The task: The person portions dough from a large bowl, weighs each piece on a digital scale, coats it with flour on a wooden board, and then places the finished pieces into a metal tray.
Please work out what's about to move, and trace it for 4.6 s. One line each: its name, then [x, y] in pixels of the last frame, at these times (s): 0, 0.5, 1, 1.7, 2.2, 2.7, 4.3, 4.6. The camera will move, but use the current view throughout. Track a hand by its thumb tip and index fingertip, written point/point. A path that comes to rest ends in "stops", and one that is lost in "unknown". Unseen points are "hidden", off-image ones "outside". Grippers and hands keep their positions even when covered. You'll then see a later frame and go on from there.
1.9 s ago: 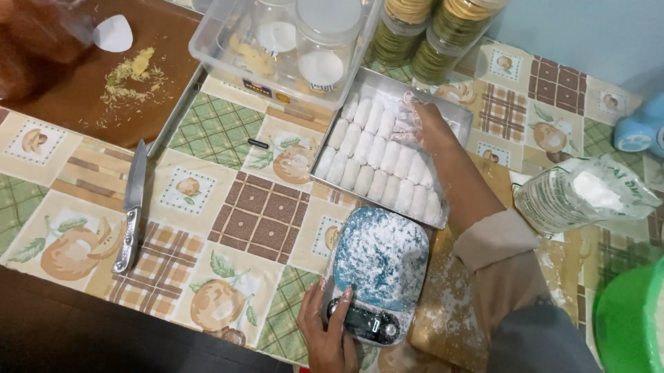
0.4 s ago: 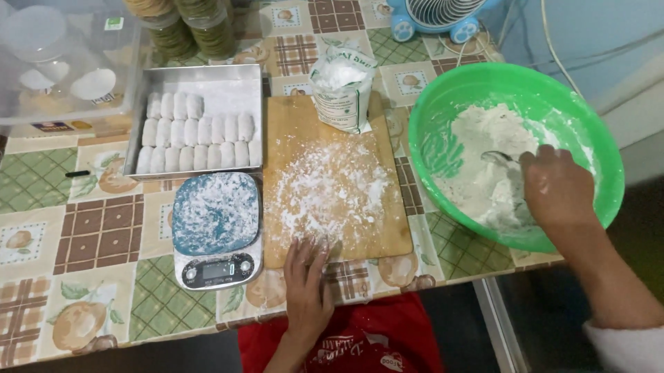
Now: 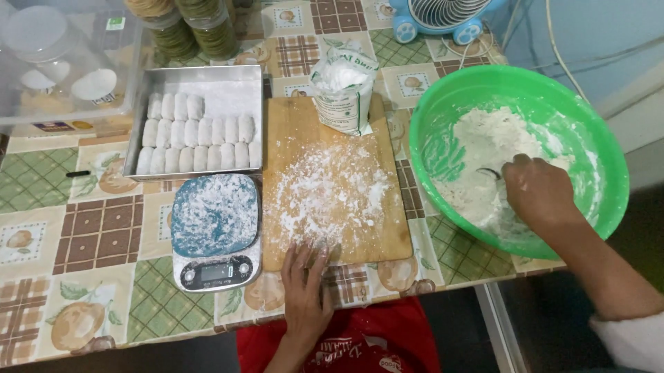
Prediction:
metal spoon: [498, 176] [519, 177] [502, 184] [348, 180] [217, 205] [227, 202] hidden [508, 186]
white dough piece: hidden [483, 173] [471, 184] [308, 184] [216, 211] [213, 210] [212, 218] [212, 218]
left hand: [319, 279]/[323, 252] [318, 280]/[324, 256] [316, 282]/[324, 255] [231, 274]/[220, 235] [209, 252]/[223, 210] [204, 244]/[219, 210] [168, 295]/[156, 261] [172, 297]/[161, 260]
right hand: [525, 182]/[524, 189] [547, 183]/[541, 179] [527, 188]/[519, 184] [370, 185]/[367, 182] [238, 204]/[245, 208] [250, 197]/[254, 204] unknown

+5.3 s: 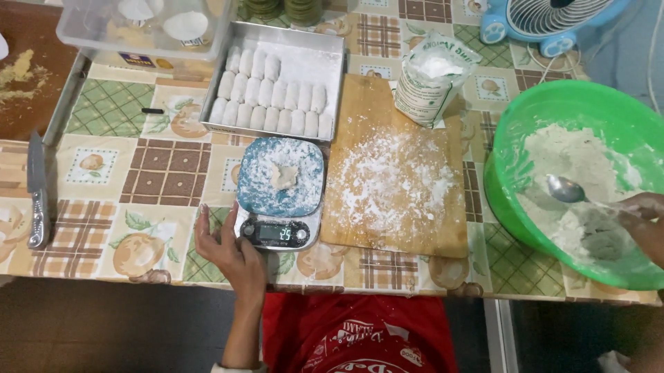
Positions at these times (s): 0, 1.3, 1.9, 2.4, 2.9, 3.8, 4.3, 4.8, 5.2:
metal spoon: [586, 200] [328, 177] [362, 168] [461, 202] [570, 239] stops
left hand: [234, 244]/[234, 206] [285, 203]/[292, 171] [213, 221]/[212, 196] [223, 229]/[220, 205] [225, 228]/[221, 204] [224, 227]/[222, 203] [228, 227]/[228, 205] stops
right hand: [616, 206]/[615, 209] [349, 185]/[347, 179] [388, 179]/[389, 176] unknown

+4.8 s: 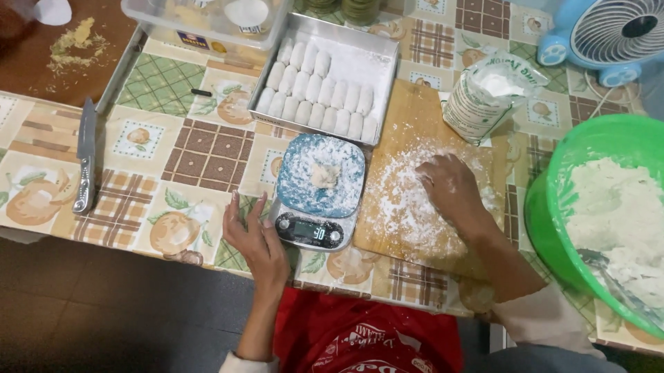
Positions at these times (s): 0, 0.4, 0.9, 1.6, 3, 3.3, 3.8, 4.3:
white dough piece: [325, 176] [325, 176] [325, 176] [328, 178] [339, 182] [360, 186] [396, 192] hidden
right hand: [426, 180]/[421, 175] [416, 176]/[422, 165] [350, 156]/[344, 150] [336, 187]/[319, 182] [346, 205]/[321, 186] [309, 185]/[292, 154] [400, 204]/[389, 186] [447, 186]/[440, 161]

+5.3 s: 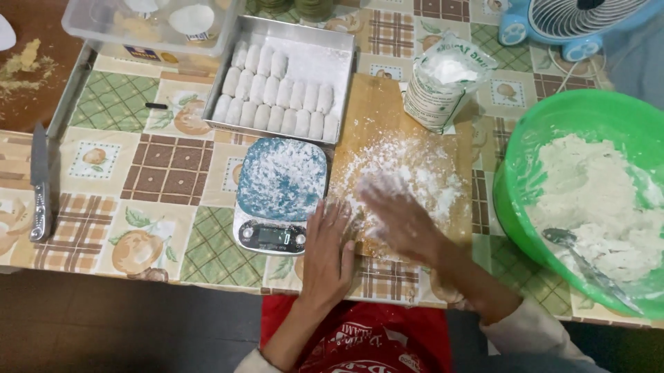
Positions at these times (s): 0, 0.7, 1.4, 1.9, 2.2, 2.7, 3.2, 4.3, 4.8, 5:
white dough piece: hidden [403, 180] [404, 179] [411, 190] [405, 194] [405, 190] [405, 186] [418, 177] [404, 184] [415, 184]
left hand: [349, 241]/[348, 211] [325, 251]/[324, 224] [324, 250]/[328, 226] [328, 250]/[331, 232] [326, 250]/[329, 226] [326, 249]/[329, 225] [326, 249]/[330, 226] [295, 207]/[297, 182] [296, 211]/[298, 188] [296, 212]/[299, 189]
right hand: [375, 231]/[359, 191] [395, 191]/[411, 150] [412, 186]/[402, 181] [420, 204]/[412, 196] [402, 176]/[396, 151] [388, 214]/[384, 175] [407, 200]/[413, 163] [414, 190]/[409, 169] [409, 197]/[397, 183] [419, 198]/[416, 177]

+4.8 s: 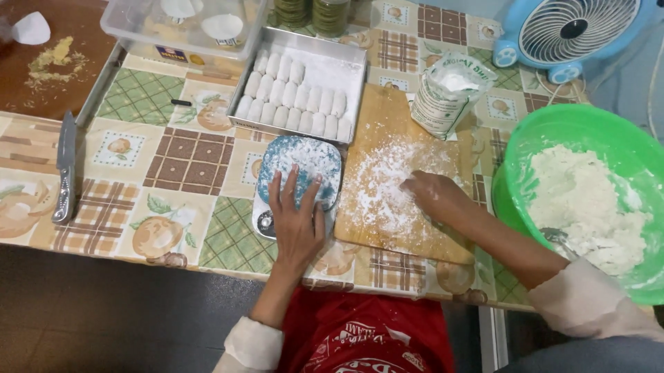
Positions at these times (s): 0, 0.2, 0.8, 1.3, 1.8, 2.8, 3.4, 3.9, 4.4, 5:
white dough piece: [409, 189] [419, 189] [413, 188] [407, 188] [406, 192] [385, 199] [385, 198] [398, 191] [402, 180] [406, 164]
left hand: [317, 200]/[321, 179] [316, 202]/[321, 180] [312, 205]/[317, 182] [310, 204]/[315, 182] [345, 209]/[346, 183] [359, 183]/[351, 168] [364, 188]/[357, 174] [326, 193]/[321, 170] [313, 201]/[306, 175] [253, 201]/[237, 178]
right hand: [413, 200]/[403, 187] [423, 201]/[420, 182] [390, 209]/[387, 173] [424, 205]/[399, 161] [416, 207]/[386, 172] [394, 221]/[384, 169] [387, 215]/[383, 170] [422, 177]/[417, 154] [382, 190]/[391, 172] [404, 138]/[401, 161]

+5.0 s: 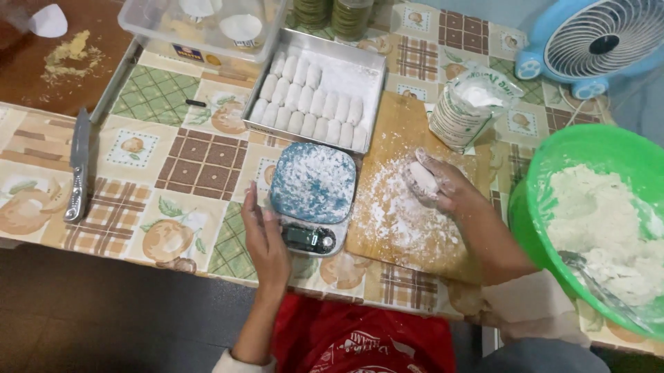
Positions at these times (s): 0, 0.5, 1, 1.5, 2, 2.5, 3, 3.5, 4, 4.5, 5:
metal spoon: [593, 280] [593, 280] [593, 280] [593, 280] [593, 280] [602, 260] [626, 211] [610, 228] [545, 210] [341, 175] [337, 178]
white dough piece: [422, 178] [347, 79] [327, 78] stops
white dough piece: hidden hidden hidden hidden hidden hidden hidden [565, 212] [493, 189] [325, 180] [325, 178]
left hand: [266, 212]/[251, 187] [252, 190]/[243, 166] [248, 186]/[243, 166] [249, 190]/[242, 166] [329, 224]/[329, 196] [377, 240]/[380, 215] [376, 237]/[376, 212] [375, 237]/[377, 212] [365, 239]/[368, 213] [308, 212]/[333, 180] [307, 206]/[334, 184]
right hand: [421, 151]/[416, 174] [347, 61]/[344, 66] [334, 66]/[341, 66] [359, 65]/[367, 63] [567, 198]/[567, 196] [609, 276]/[606, 275] [635, 224]/[642, 238] [617, 236]/[612, 236] [548, 225]/[539, 215] [356, 178]/[359, 175] [357, 170]/[363, 182]

